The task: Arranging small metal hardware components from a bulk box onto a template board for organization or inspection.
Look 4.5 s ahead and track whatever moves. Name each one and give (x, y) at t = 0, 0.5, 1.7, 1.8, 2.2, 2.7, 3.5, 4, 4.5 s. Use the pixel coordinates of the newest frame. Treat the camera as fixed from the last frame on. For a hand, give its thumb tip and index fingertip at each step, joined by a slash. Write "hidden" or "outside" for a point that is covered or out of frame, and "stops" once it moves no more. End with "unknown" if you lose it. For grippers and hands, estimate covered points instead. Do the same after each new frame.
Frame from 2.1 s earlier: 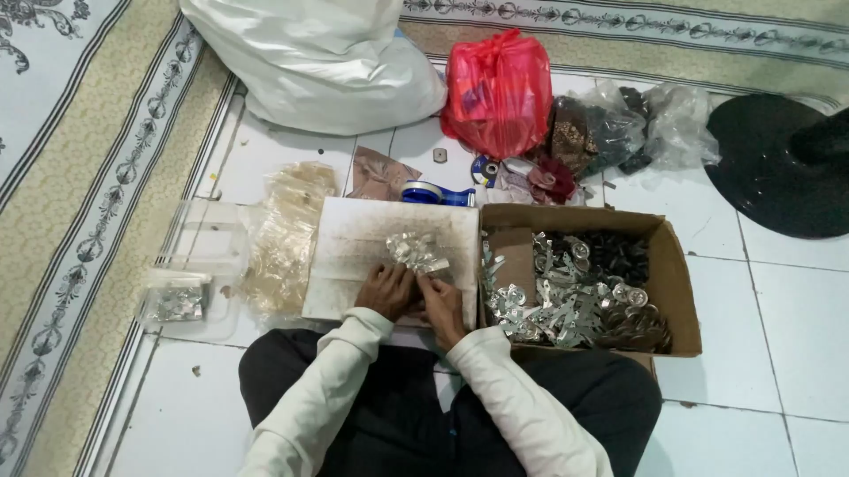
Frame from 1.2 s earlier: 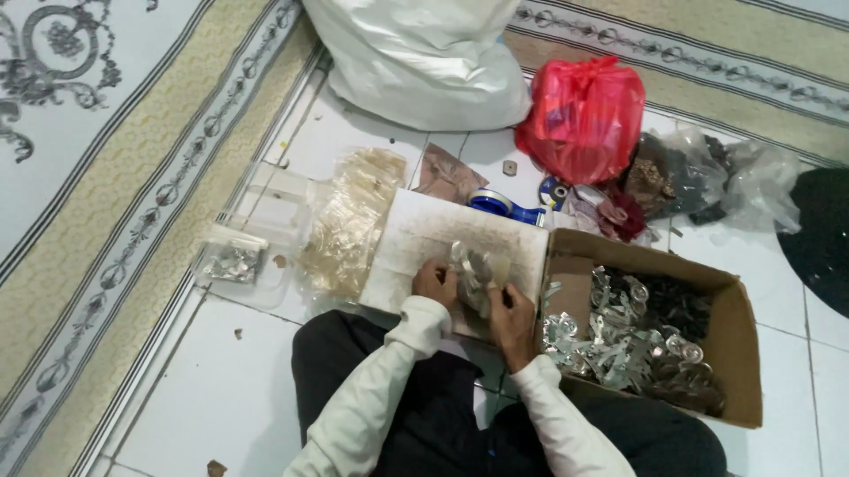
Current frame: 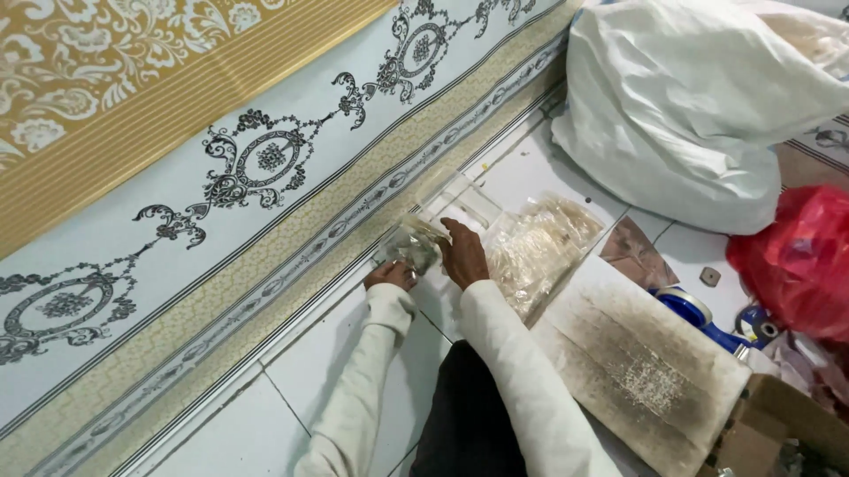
clear packet of metal parts: (415, 244) (409, 263) stops
left hand: (395, 263)/(402, 264) (466, 304)/(465, 299) outside outside outside outside outside/(828, 474) (806, 476)/(800, 464) (807, 476)/(798, 459)
right hand: (441, 240)/(444, 219) (529, 350)/(529, 336) (796, 472)/(797, 458) (776, 458)/(783, 441) (768, 445)/(769, 424) (789, 460)/(784, 461) outside outside outside

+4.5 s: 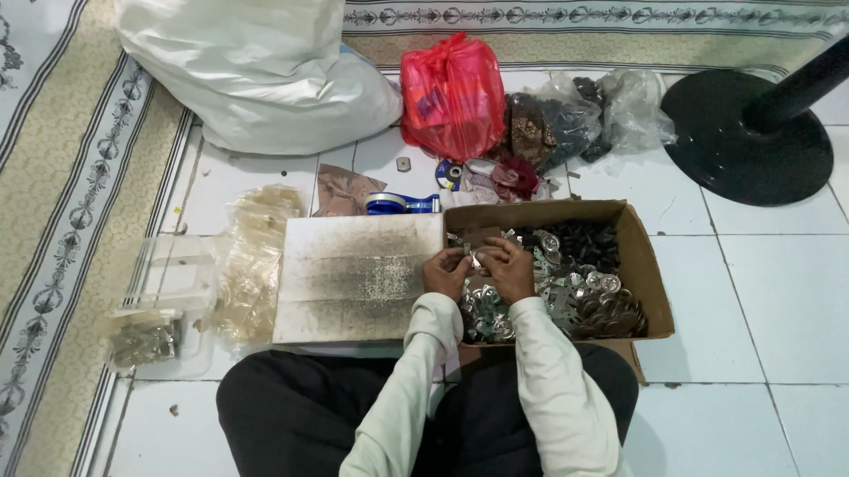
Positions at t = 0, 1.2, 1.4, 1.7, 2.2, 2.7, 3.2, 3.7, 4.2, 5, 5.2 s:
small silver metal clip: hidden (330, 258) (301, 251) (293, 247) (300, 244) (306, 240) (313, 235) stops
small silver metal clip: hidden (367, 254) (316, 248) (304, 245) (305, 246) (313, 240) (322, 234) stops
small silver metal clip: hidden hidden hidden hidden (311, 241) (307, 246) (330, 233) stops
left hand: (472, 258)/(465, 251) (332, 267)/(330, 261) (303, 258)/(301, 251) (299, 255)/(296, 252) (300, 258)/(301, 254) (304, 257)/(303, 252) (429, 250)/(432, 246) (467, 259)/(470, 254) (468, 258)/(461, 263) (474, 261)/(482, 255) (477, 251)/(482, 247)
right hand: (478, 255)/(486, 239) (366, 258)/(369, 249) (317, 248)/(319, 244) (308, 241)/(306, 237) (314, 245)/(308, 238) (312, 254)/(306, 236) (471, 232)/(471, 218) (480, 265)/(476, 253) (482, 271)/(484, 275) (472, 284)/(477, 282) (478, 282)/(482, 283)

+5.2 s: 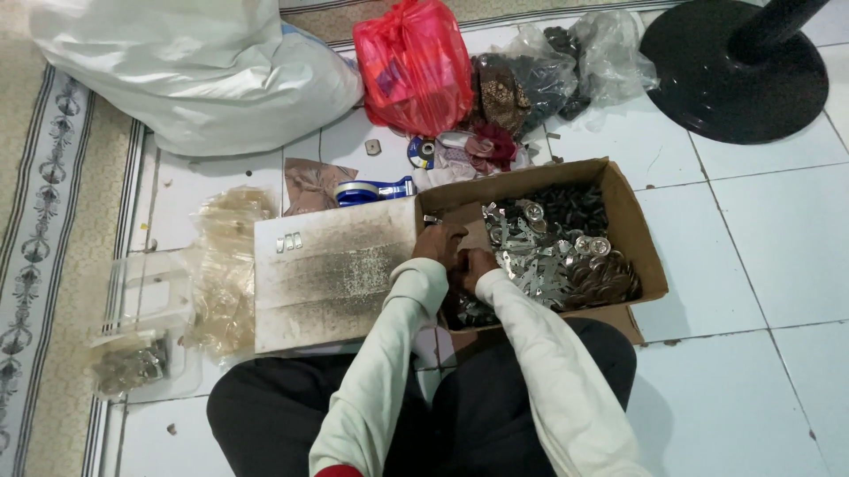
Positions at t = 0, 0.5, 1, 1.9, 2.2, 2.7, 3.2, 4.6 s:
small silver metal clip: hidden hidden hidden hidden hidden (458, 250) (452, 239) (284, 246)
small silver metal clip: hidden hidden hidden hidden hidden (472, 247) (478, 241) (318, 232)
left hand: (456, 241)/(461, 236) (467, 254)/(464, 238) (464, 255)/(461, 245) (460, 249)/(460, 244) (461, 247)/(462, 245) (454, 248)/(456, 240) (449, 241)/(448, 234) (281, 251)/(279, 245)
right hand: (461, 272)/(465, 272) (470, 254)/(473, 243) (473, 247)/(478, 244) (475, 246)/(475, 253) (474, 247)/(474, 256) (472, 250)/(475, 249) (476, 245)/(478, 240) (303, 233)/(305, 219)

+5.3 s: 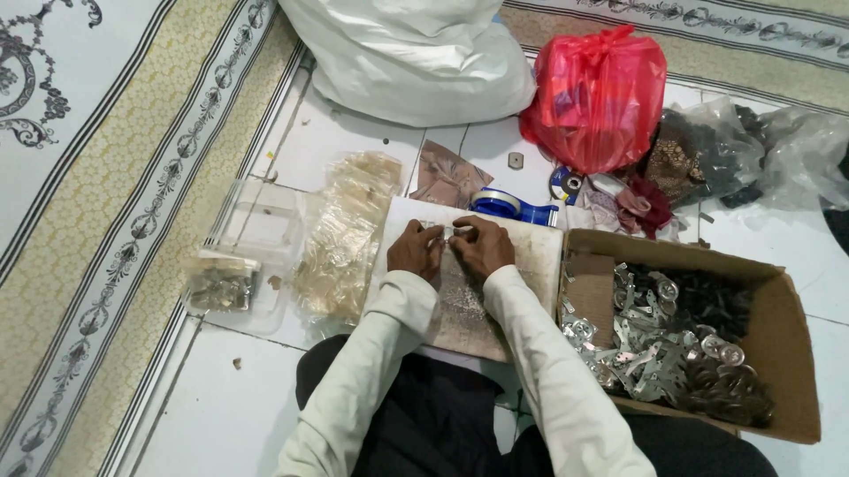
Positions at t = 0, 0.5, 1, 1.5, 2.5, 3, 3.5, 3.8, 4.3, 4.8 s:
small silver metal clip: hidden hidden hidden hidden hidden hidden (605, 278) (597, 276) (561, 276) (473, 240)
small silver metal clip: hidden hidden hidden hidden hidden hidden hidden (622, 290) (572, 280) (488, 235)
left hand: (440, 244)/(441, 233) (433, 244)/(435, 236) (556, 281)/(561, 283) (571, 290)/(561, 294) (607, 283)/(606, 277) (607, 299)/(604, 279) (609, 292)/(606, 277) (605, 289)/(599, 268) (561, 284)/(564, 270) (476, 243)/(475, 240)
right hand: (454, 243)/(454, 227) (459, 239)/(460, 226) (615, 268)/(611, 258) (572, 307)/(570, 314) (608, 309)/(608, 299) (614, 305)/(619, 295) (635, 291)/(635, 292) (624, 299)/(634, 283) (575, 289)/(578, 274) (492, 240)/(491, 231)

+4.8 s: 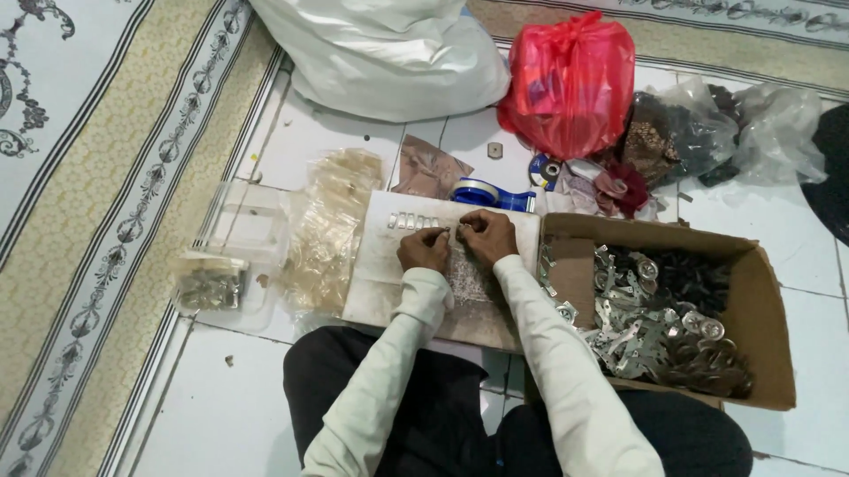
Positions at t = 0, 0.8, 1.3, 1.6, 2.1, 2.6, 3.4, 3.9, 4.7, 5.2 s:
small silver metal clip: hidden hidden hidden hidden hidden hidden hidden (567, 265) (463, 225) hidden
small silver metal clip: hidden hidden hidden hidden hidden hidden hidden (571, 270) (479, 225) (476, 230)
left hand: (445, 235)/(444, 232) (444, 229)/(442, 223) (461, 228)/(459, 222) (568, 267)/(579, 261) (556, 266)/(571, 255) (551, 268)/(563, 253) (575, 270)/(577, 267) (565, 265)/(564, 262) (469, 226)/(465, 220) (469, 242)/(474, 226)
right hand: (464, 231)/(462, 223) (465, 225)/(458, 215) (560, 226)/(559, 215) (564, 293)/(562, 277) (559, 285)/(560, 279) (561, 287)/(553, 280) (575, 278)/(576, 276) (579, 275)/(581, 270) (482, 231)/(479, 223) (489, 231)/(489, 221)

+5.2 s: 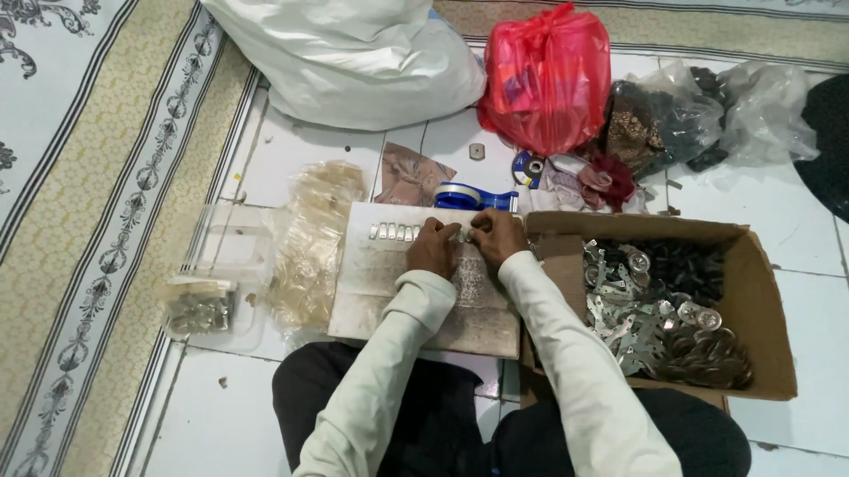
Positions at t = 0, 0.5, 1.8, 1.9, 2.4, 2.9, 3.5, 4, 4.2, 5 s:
small silver metal clip: hidden hidden hidden hidden hidden (552, 263) (557, 261) (479, 233) (474, 229) (489, 229)
small silver metal clip: hidden hidden hidden hidden hidden (566, 267) (573, 262) (519, 239) (489, 231) (503, 226)
left hand: (453, 248)/(457, 231) (445, 257)/(453, 238) (541, 277)/(560, 262) (541, 277)/(560, 263) (539, 278)/(555, 263) (549, 266)/(553, 259) (558, 262)/(558, 259) (482, 234)/(480, 228) (474, 229)/(472, 224) (472, 246)/(484, 232)
right hand: (473, 235)/(472, 225) (473, 239)/(468, 221) (554, 292)/(553, 293) (555, 290)/(555, 294) (559, 295)/(558, 298) (566, 275)/(566, 271) (572, 266)/(573, 263) (518, 249)/(521, 241) (493, 235)/(495, 229) (504, 236)/(504, 222)

